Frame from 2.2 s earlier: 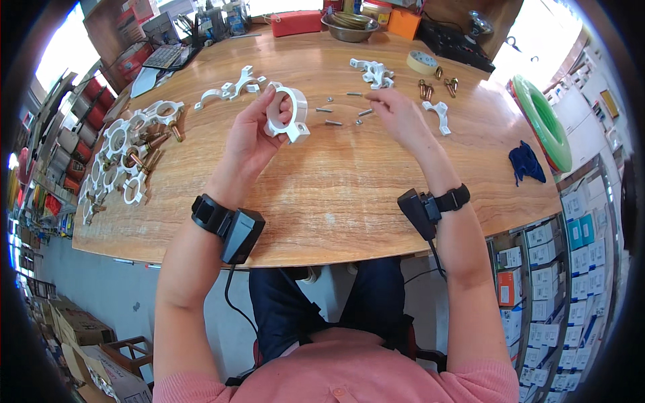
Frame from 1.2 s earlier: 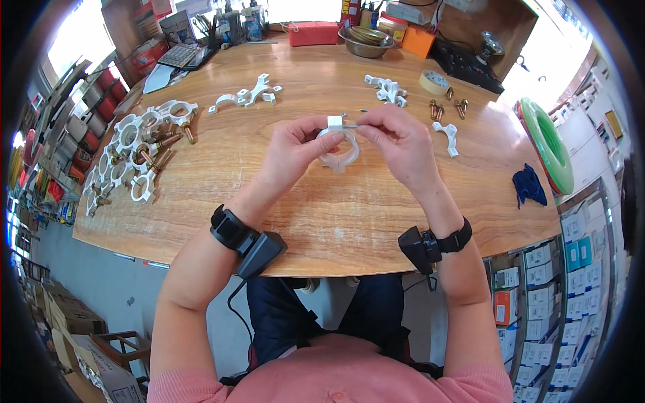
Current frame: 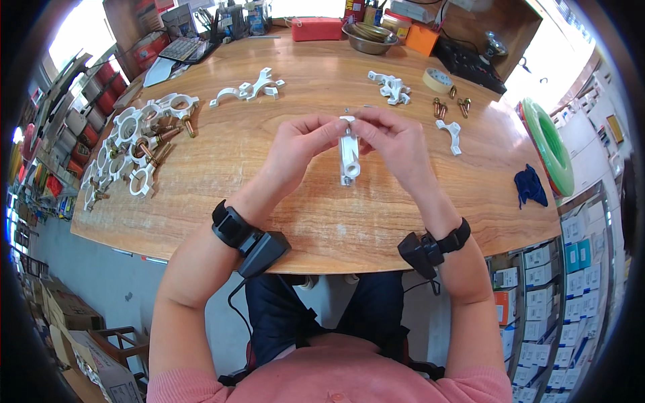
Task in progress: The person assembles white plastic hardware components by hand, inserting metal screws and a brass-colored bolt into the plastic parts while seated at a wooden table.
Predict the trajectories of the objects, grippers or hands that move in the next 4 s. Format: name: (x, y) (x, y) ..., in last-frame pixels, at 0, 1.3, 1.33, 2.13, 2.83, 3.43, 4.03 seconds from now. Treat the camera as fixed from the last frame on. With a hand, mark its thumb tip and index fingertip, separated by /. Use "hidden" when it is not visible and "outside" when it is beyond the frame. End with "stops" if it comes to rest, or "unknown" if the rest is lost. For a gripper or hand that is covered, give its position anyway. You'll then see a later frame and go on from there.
white plastic pipe clamp: (349, 151) (331, 167) stops
small silver screw: (348, 130) (346, 140) stops
left hand: (339, 124)/(350, 125) (338, 131)/(340, 142) stops
right hand: (357, 125)/(354, 120) (357, 145)/(351, 135) stops

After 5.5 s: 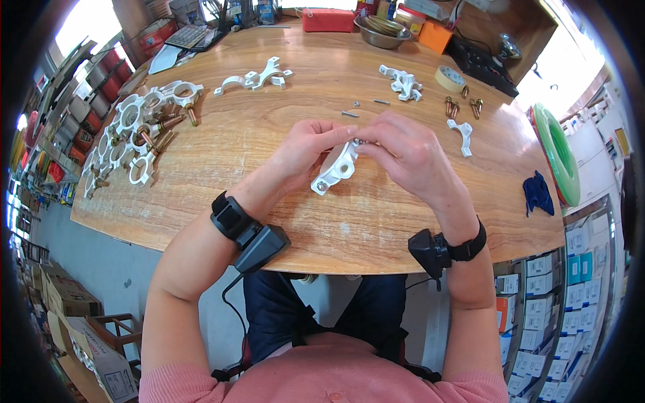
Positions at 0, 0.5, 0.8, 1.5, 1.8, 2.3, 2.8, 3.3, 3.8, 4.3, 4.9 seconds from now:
white plastic pipe clamp: (337, 165) (337, 165) (338, 166) (336, 164) (336, 163) (334, 160) (333, 157) (333, 157) (335, 161) (346, 153) (343, 145)
small silver screw: (358, 141) (359, 141) (359, 141) (355, 138) (359, 135) (355, 135) (352, 130) (352, 131) (355, 137) (360, 128) (364, 127)
small silver nut: (360, 141) (362, 141) (361, 141) (358, 139) (361, 134) (357, 135) (361, 131) (354, 132) (358, 137) (360, 128) (364, 127)
left hand: (350, 128)/(356, 141) (352, 129)/(357, 142) (352, 128)/(356, 143) (348, 124)/(354, 140) (349, 124)/(355, 139) (343, 122)/(353, 134) (342, 117)/(350, 129) (342, 119)/(349, 130) (346, 123)/(351, 136) (354, 137)/(361, 130) (354, 140)/(357, 125)
right hand: (370, 149)/(364, 136) (366, 150)/(372, 139) (366, 149)/(373, 141) (364, 145)/(370, 138) (364, 144)/(371, 136) (365, 144)/(362, 132) (368, 141)/(362, 133) (367, 142)/(359, 128) (361, 143)/(363, 133) (366, 135)/(369, 128) (373, 137)/(373, 128)

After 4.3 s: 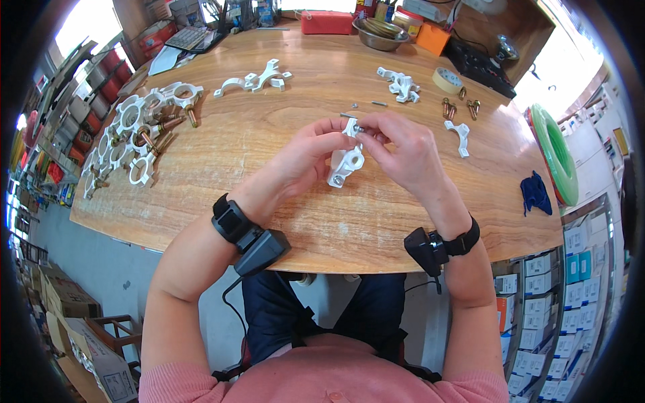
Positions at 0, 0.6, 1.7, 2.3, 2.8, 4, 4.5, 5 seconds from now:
right hand: (365, 136)/(368, 129) (372, 138)/(371, 129) (371, 134)/(378, 133) (377, 137)/(371, 128) (378, 140)/(377, 132) (371, 139)/(372, 128) (375, 136)/(374, 126) (375, 135)/(371, 126)

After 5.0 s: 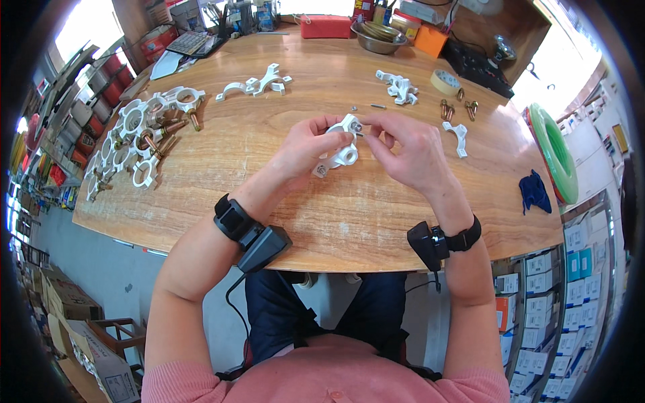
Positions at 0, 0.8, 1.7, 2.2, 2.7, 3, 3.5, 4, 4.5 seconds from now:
left hand: (348, 133)/(353, 127) (349, 136)/(351, 126) (353, 141)/(353, 129) (353, 142)/(345, 121) (358, 149)/(348, 123) stops
right hand: (373, 137)/(369, 128) (372, 139)/(366, 130) (368, 140)/(374, 134) (363, 137)/(368, 134) (362, 129)/(364, 138) stops

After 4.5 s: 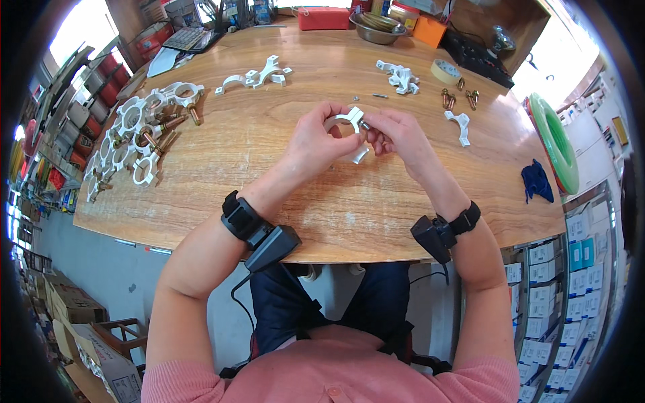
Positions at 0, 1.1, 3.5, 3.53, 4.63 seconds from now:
white plastic pipe clamp: (346, 133) (343, 133) (333, 165) (332, 165) (337, 153)
brass-colored expansion bolt: (451, 102) (451, 102) (448, 102) (447, 102) (358, 107)
left hand: (358, 138)/(351, 117) (358, 138)/(350, 117) (334, 117)/(352, 132) (333, 117)/(351, 133) (341, 110)/(350, 102)
right hand: (368, 117)/(368, 129) (367, 117)/(365, 130) (449, 101)/(458, 110) (447, 103)/(456, 112) (372, 118)/(369, 115)

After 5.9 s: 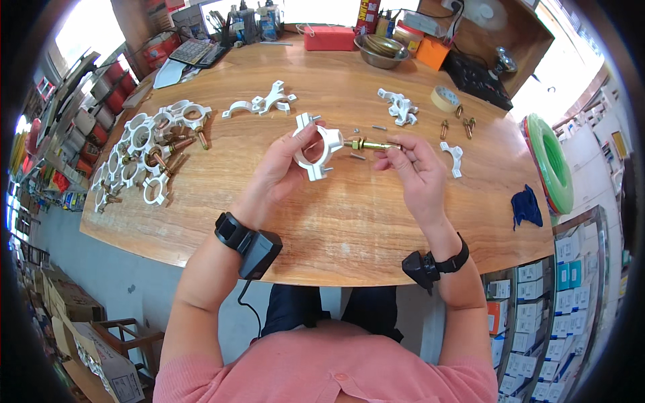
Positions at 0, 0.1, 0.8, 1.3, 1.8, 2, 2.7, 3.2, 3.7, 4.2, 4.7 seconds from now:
brass-colored expansion bolt: (371, 145) (375, 143) (366, 147) (360, 147) (359, 149) stops
right hand: (391, 149)/(387, 141) (394, 151)/(390, 141) (383, 155)/(379, 140) (384, 150)/(380, 143) (379, 147)/(376, 146) (379, 149)/(375, 149) (379, 146)/(373, 151) (375, 152)/(369, 152) (373, 148)/(368, 155) (373, 153)/(369, 150) (385, 147)/(381, 132)

